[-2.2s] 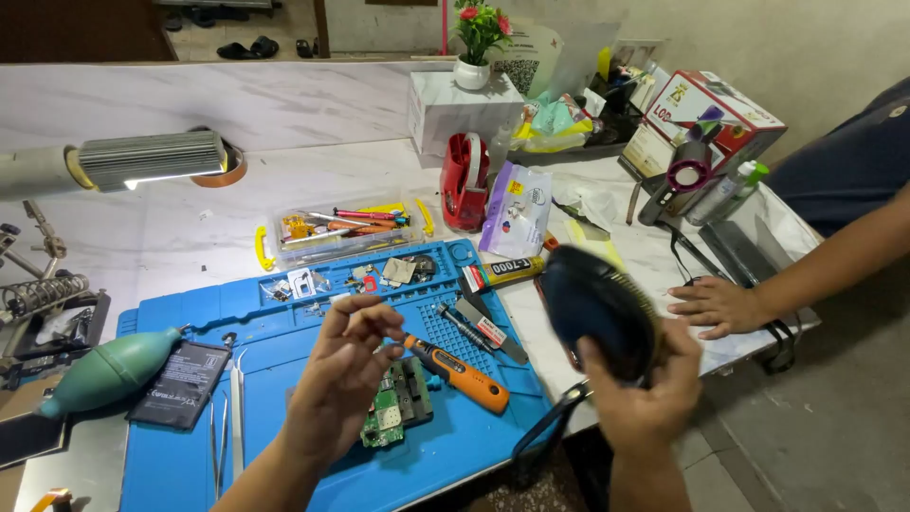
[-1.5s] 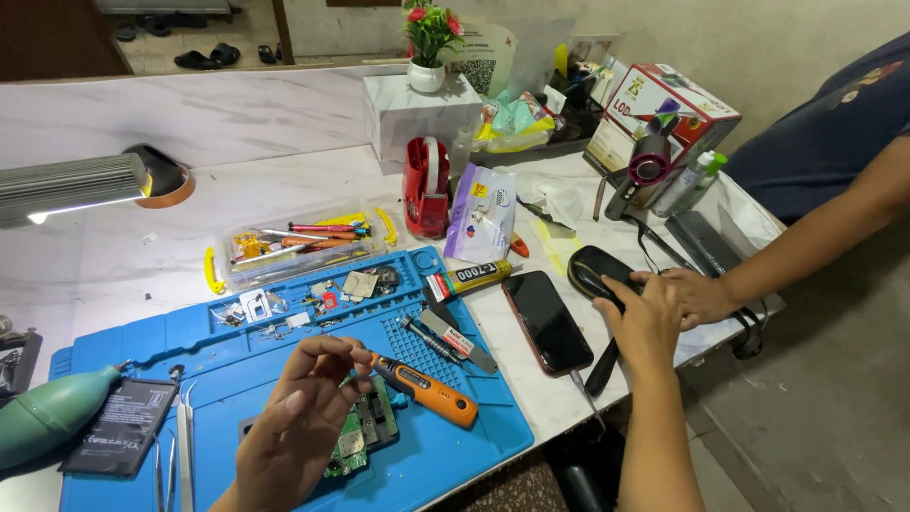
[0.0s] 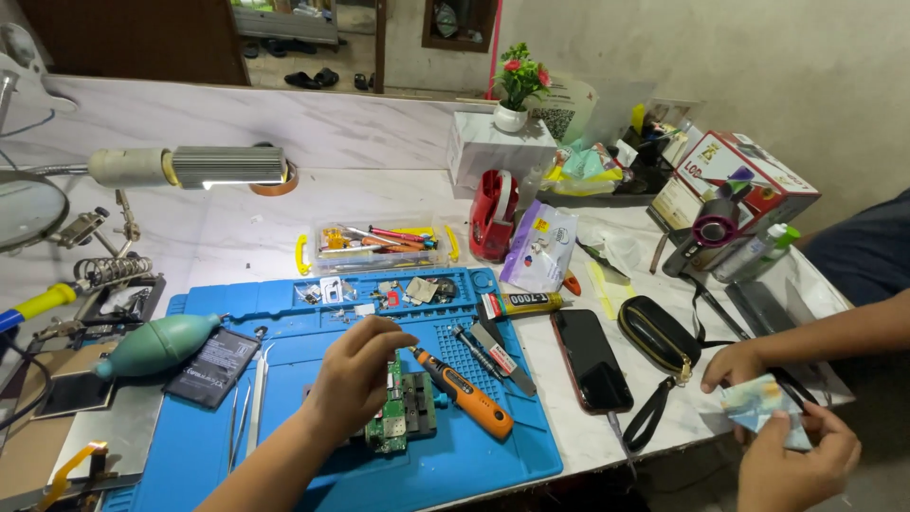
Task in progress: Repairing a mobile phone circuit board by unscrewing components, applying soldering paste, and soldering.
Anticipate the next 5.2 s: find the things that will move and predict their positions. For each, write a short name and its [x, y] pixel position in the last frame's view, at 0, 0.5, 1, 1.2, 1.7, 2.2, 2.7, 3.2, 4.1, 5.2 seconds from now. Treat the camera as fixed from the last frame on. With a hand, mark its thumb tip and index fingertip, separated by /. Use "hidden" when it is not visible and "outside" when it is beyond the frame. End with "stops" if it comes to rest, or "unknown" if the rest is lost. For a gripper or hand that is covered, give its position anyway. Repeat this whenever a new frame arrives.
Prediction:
light blue banknotes: [761, 407] [752, 381] [740, 379] [721, 382] [704, 375] [707, 378] [644, 350] hidden hidden hidden
orange and black rotary tool: [468, 394] [468, 394] [468, 394] [468, 394] [468, 394] [468, 394] [468, 394] [459, 381] [477, 394] [446, 388]
right hand: [782, 420]/[808, 411] [771, 392]/[779, 389] [734, 362]/[729, 361] [718, 361]/[711, 357] [726, 370]/[723, 365] [727, 372]/[733, 375] [605, 373]/[613, 367] [466, 407]/[472, 366] [473, 442]/[478, 378] [503, 389]/[494, 364]

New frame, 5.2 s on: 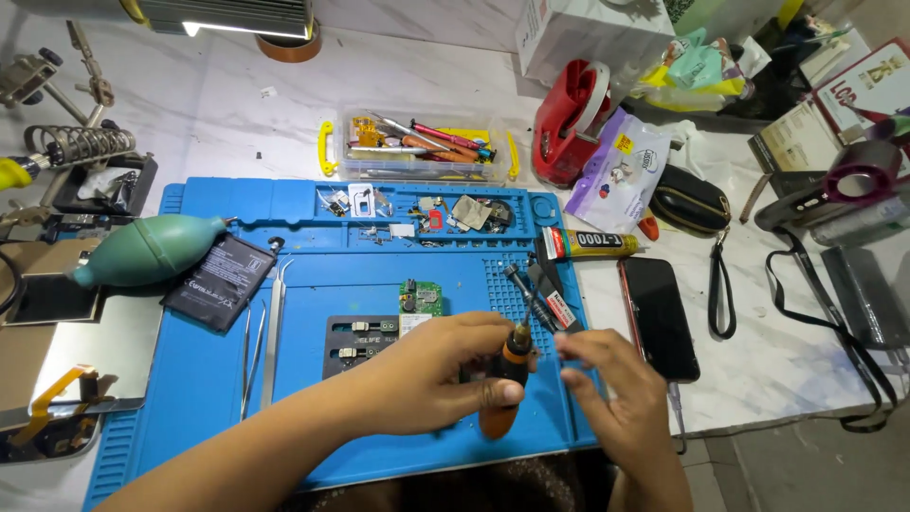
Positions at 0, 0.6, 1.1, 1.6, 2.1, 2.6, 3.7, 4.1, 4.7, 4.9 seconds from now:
orange and black rotary tool: [508, 374] [519, 440] [540, 454] [546, 469] [543, 468] [539, 471] [539, 473] [535, 469] [538, 478] [536, 478]
black-handled blade: [545, 260] [551, 262] [661, 319] [593, 451] [569, 452] [554, 443] [586, 413] [566, 451] [557, 451] [559, 449]
left hand: [524, 396]/[510, 387] [539, 455]/[518, 435] [553, 455]/[541, 454] [561, 474]/[571, 472] [557, 481]/[572, 475] [556, 482]/[563, 485] [563, 502]/[567, 502] [563, 498]/[583, 495] [559, 505]/[576, 495] [561, 507]/[568, 493]
right hand: [569, 367]/[559, 333] [544, 279]/[550, 257] [635, 318]/[653, 304] [564, 429]/[558, 412] [544, 425]/[544, 409] [536, 414]/[533, 396] [552, 400]/[548, 393] [551, 437]/[537, 420] [541, 427]/[536, 416] [543, 436]/[536, 418]

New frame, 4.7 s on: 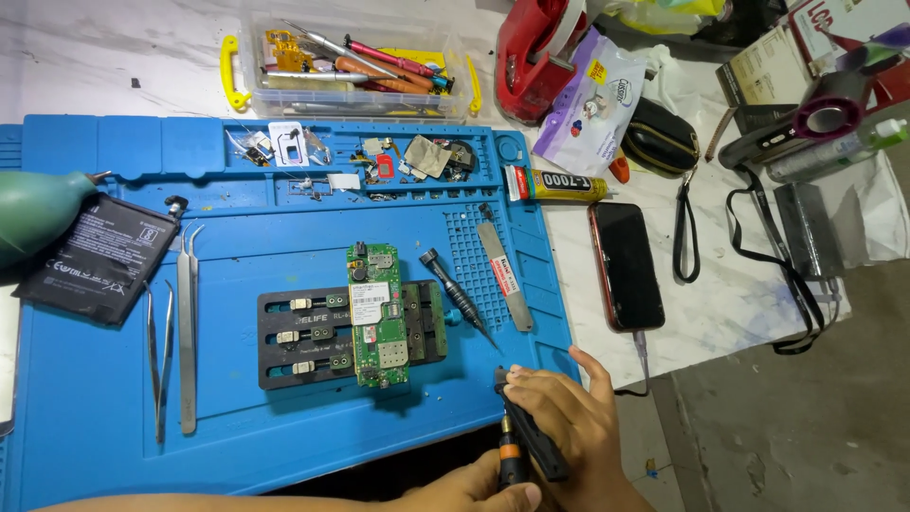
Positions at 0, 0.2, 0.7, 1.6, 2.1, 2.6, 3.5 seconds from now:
orange and black rotary tool: [512, 461] [509, 462] [507, 464] [503, 466] [511, 464] [519, 488] [509, 460]
black-handled blade: [532, 432] [535, 432] [534, 434] [555, 432] [524, 421] [599, 372] [553, 437]
right hand: [515, 407]/[508, 395] [518, 421]/[508, 397] [518, 402]/[510, 395] [541, 415]/[524, 394] [516, 393]/[513, 393] [563, 372]/[549, 362] [526, 415]/[535, 416]

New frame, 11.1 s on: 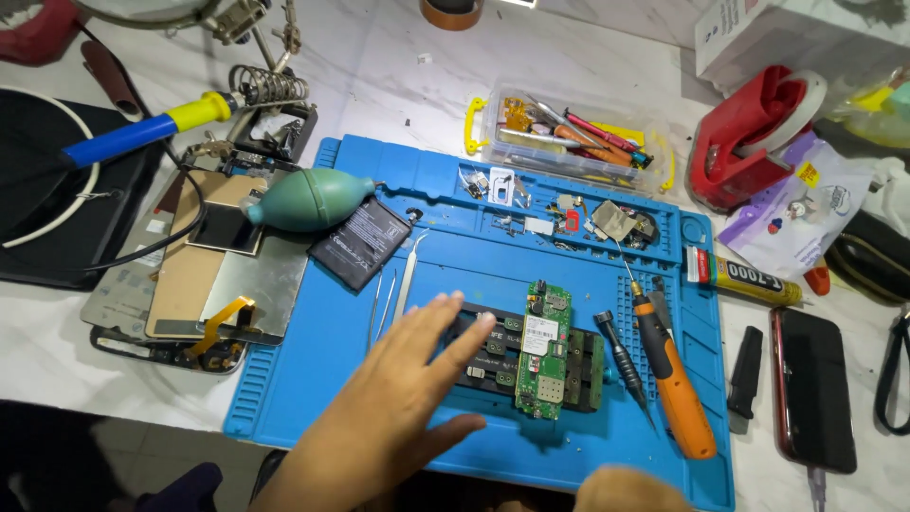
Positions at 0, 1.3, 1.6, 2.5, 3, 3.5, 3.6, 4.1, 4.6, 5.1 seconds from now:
black circuit board holder: [520, 358] [521, 371] [518, 372] [521, 389] stops
syringe of yellow soldering paste: hidden hidden hidden hidden [327, 383] [415, 406] [419, 421] [268, 404] [352, 330] [350, 414]
dark curved tweezers: [380, 310] [380, 310] [380, 310] [380, 310] [380, 310] [380, 310] [380, 310] [380, 310] [374, 306] [427, 375]
left hand: [480, 419]/[487, 319] [462, 415]/[474, 313] [463, 418]/[468, 315] [517, 456]/[536, 399] [357, 397]/[337, 328] [427, 418]/[416, 366] [420, 430]/[419, 359] [296, 376]/[286, 385] [371, 353]/[338, 340] [400, 415]/[380, 410]
right hand: [578, 507]/[575, 506] [558, 426]/[587, 344] [557, 430]/[585, 344] [560, 442]/[581, 351] [563, 442]/[584, 350] [560, 446]/[585, 352] [562, 446]/[589, 358] [669, 379]/[669, 374] [643, 378]/[648, 373] [642, 428]/[653, 420]

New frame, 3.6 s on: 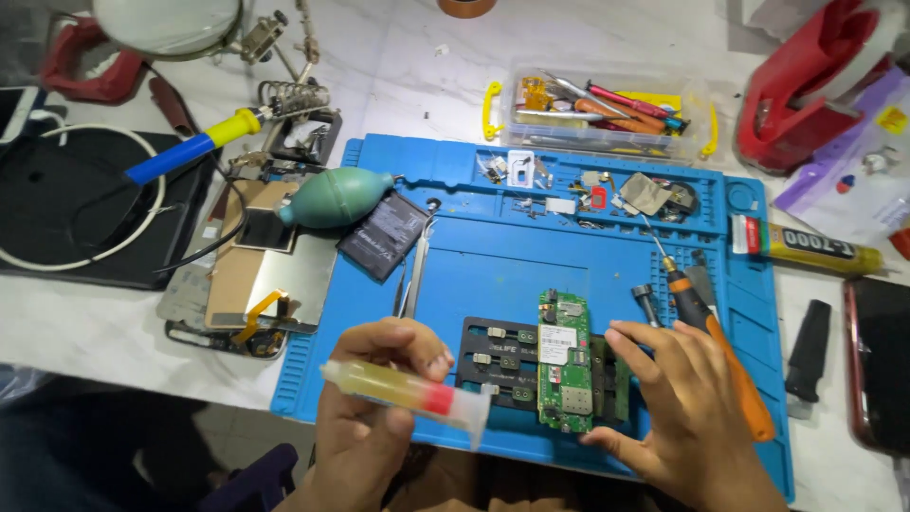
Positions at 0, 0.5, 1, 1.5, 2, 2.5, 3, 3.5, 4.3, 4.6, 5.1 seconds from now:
green phone circuit board: [564, 361] [564, 361] [564, 361] [564, 361] [569, 341] [568, 343] [564, 346] [562, 360] stops
syringe of yellow soldering paste: [405, 393] [276, 377] [375, 315] [363, 390] [436, 366] [489, 354] stops
dark curved tweezers: [401, 290] [401, 290] [393, 292] [431, 354] [485, 329] [514, 354] [510, 341] stops
left hand: [403, 400]/[409, 336] [297, 352]/[294, 361] [395, 337]/[363, 325] [411, 393]/[389, 387] [465, 361]/[451, 358] [489, 374]/[516, 322] [485, 357]/[507, 317] [486, 354]/[504, 315] [490, 355]/[511, 316] stops
right hand: [586, 428]/[608, 337] [699, 358]/[698, 352] [674, 358]/[679, 353] [666, 409]/[676, 400] [559, 434]/[572, 406] [650, 392]/[654, 372] [557, 435]/[558, 331] [565, 434]/[560, 368] [547, 438]/[548, 366] [549, 435]/[536, 365] [545, 429]/[540, 371]

